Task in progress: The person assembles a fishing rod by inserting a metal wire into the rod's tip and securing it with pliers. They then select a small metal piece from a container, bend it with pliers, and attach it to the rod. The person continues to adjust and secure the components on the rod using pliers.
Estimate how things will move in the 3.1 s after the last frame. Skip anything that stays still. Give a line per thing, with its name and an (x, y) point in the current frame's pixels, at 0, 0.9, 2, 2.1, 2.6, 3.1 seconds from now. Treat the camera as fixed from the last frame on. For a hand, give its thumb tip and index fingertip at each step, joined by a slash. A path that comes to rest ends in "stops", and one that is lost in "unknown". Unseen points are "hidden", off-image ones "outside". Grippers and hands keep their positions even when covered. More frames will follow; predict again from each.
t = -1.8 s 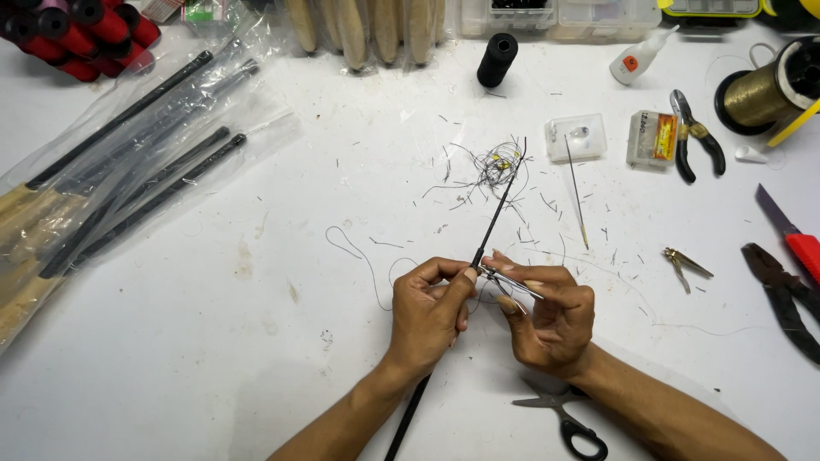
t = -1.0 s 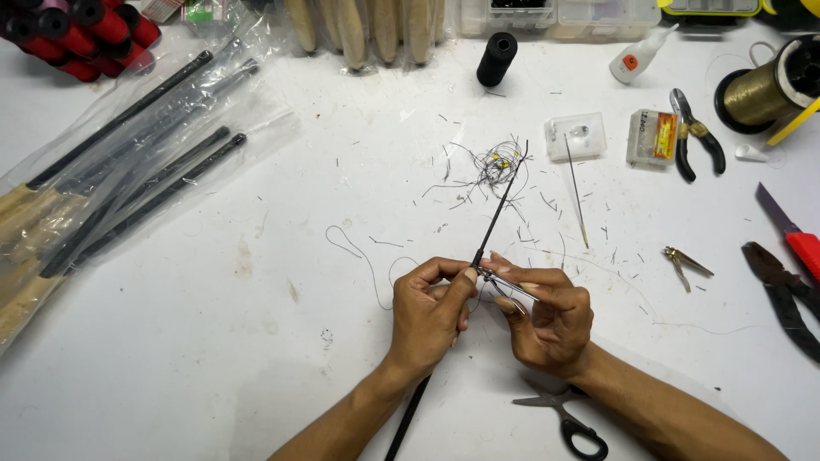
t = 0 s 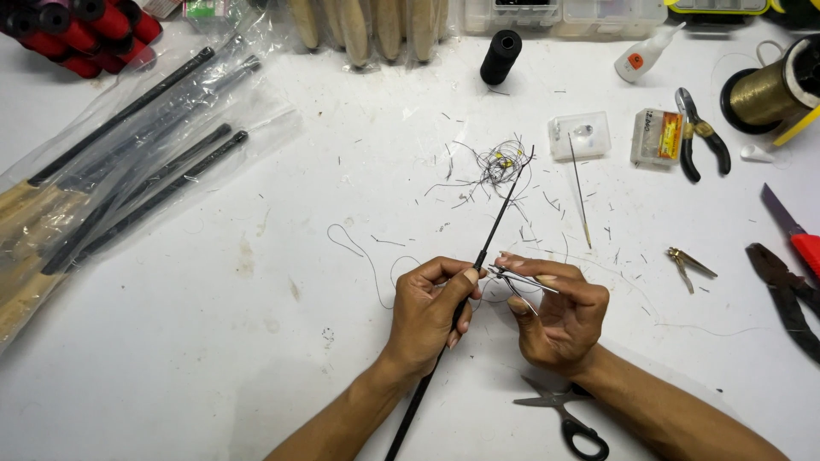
black telescopic fishing rod: (461, 305) (462, 305) (459, 315) (457, 318) (455, 318) (447, 323)
silver nail clipper: (520, 280) (519, 280) (527, 274) (526, 274) (524, 274) (571, 235)
right hand: (513, 299)/(545, 282) (511, 299)/(540, 283) (519, 293)/(550, 276) (518, 293)/(550, 276) (517, 294)/(547, 275) (569, 251)/(603, 220)

